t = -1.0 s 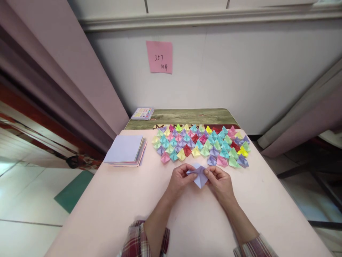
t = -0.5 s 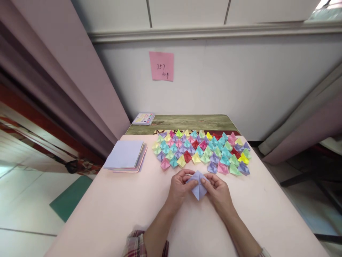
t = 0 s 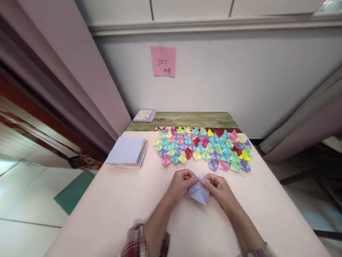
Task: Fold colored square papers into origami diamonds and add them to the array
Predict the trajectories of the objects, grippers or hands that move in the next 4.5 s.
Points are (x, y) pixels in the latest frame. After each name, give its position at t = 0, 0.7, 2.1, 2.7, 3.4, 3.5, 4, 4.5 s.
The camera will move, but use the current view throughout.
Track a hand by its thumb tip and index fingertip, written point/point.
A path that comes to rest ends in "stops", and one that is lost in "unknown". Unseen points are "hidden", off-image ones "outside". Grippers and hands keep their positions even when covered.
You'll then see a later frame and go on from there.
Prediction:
lavender origami paper diamond: (199, 191) (204, 189) (196, 175) (196, 174) (201, 183) (201, 183) (203, 181) (199, 175)
right hand: (201, 182)/(203, 187) (208, 175)/(206, 180) (202, 178)/(201, 179) (198, 181)/(197, 181) (202, 178)/(203, 181) (203, 177)/(203, 180) (204, 178)/(205, 176) (200, 181)/(203, 184)

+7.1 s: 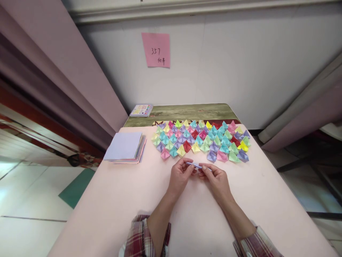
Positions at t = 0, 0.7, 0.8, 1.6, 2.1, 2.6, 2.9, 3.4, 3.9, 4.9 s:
lavender origami paper diamond: (196, 166) (196, 166) (196, 166) (197, 168) (196, 169) (196, 170) (194, 168) (198, 174) (200, 172) (199, 167)
left hand: (195, 166)/(193, 162) (194, 168)/(195, 165) (192, 168)/(194, 165) (193, 171)/(196, 167) (192, 171)/(196, 170) (199, 172)/(201, 174) (191, 165)/(196, 171) (199, 168)/(202, 173) (203, 172)/(202, 172) (196, 169)/(198, 165)
right hand: (203, 167)/(199, 165) (202, 172)/(199, 165) (201, 173)/(198, 165) (204, 173)/(200, 162) (204, 174)/(198, 164) (201, 175)/(196, 169) (197, 178)/(194, 168) (201, 168)/(201, 171) (204, 166)/(205, 167) (204, 170)/(202, 163)

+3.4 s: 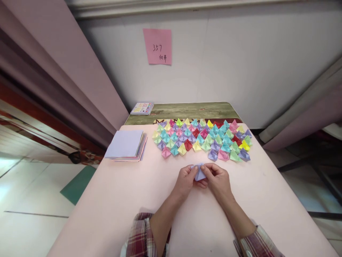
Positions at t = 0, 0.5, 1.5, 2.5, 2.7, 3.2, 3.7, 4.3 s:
left hand: (201, 166)/(204, 172) (205, 170)/(203, 171) (197, 167)/(199, 163) (198, 166)/(198, 166) (198, 165)/(198, 165) (198, 166)/(197, 160) (197, 165)/(195, 168) (193, 164)/(192, 167)
right hand: (203, 167)/(202, 169) (206, 165)/(206, 166) (206, 169)/(203, 162) (204, 168)/(205, 165) (204, 167)/(205, 166) (205, 167)/(206, 164) (199, 171)/(201, 166) (198, 173)/(196, 174)

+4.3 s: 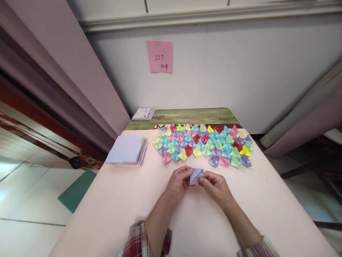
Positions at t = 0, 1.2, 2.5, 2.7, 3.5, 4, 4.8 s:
left hand: (194, 170)/(193, 173) (196, 173)/(195, 176) (203, 177)/(199, 181) (205, 179)/(200, 183) (205, 178)/(199, 185) (200, 175)/(196, 173) (201, 174)/(200, 179)
right hand: (199, 179)/(197, 180) (202, 180)/(201, 178) (203, 175)/(203, 175) (201, 177)/(201, 175) (204, 173)/(204, 174) (204, 172)/(205, 173) (204, 175)/(201, 175)

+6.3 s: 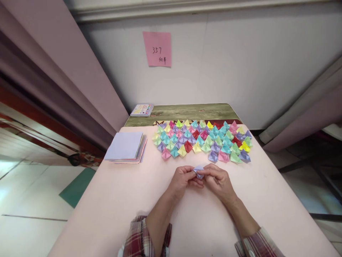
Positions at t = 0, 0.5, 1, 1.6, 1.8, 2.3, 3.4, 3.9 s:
left hand: (200, 172)/(201, 174) (201, 173)/(200, 171) (201, 173)/(200, 172) (202, 171)/(196, 170) (200, 172)/(197, 166) (197, 170)/(199, 167) (190, 163)/(192, 168) (207, 184)/(199, 169)
right hand: (206, 175)/(198, 172) (202, 173)/(196, 169) (201, 174)/(196, 164) (201, 171)/(197, 169) (201, 171)/(198, 170) (202, 170)/(200, 166) (211, 165)/(207, 160) (209, 173)/(209, 175)

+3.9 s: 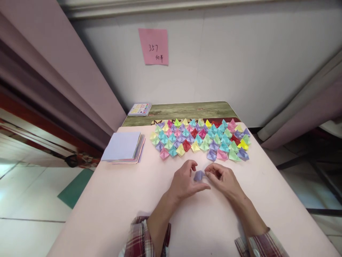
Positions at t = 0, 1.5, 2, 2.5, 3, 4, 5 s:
lavender origami paper diamond: (198, 176) (196, 175) (196, 174) (196, 175) (197, 175) (195, 172) (200, 157)
left hand: (206, 183)/(198, 168) (188, 174)/(194, 175) (190, 174)/(193, 174) (191, 176)/(195, 175) (192, 176)/(195, 176) (190, 170)/(196, 171) (188, 166)/(191, 163)
right hand: (208, 172)/(207, 174) (206, 173)/(200, 170) (205, 175)/(199, 175) (201, 175)/(201, 177) (202, 175)/(199, 172) (205, 175)/(199, 172) (202, 169)/(205, 178)

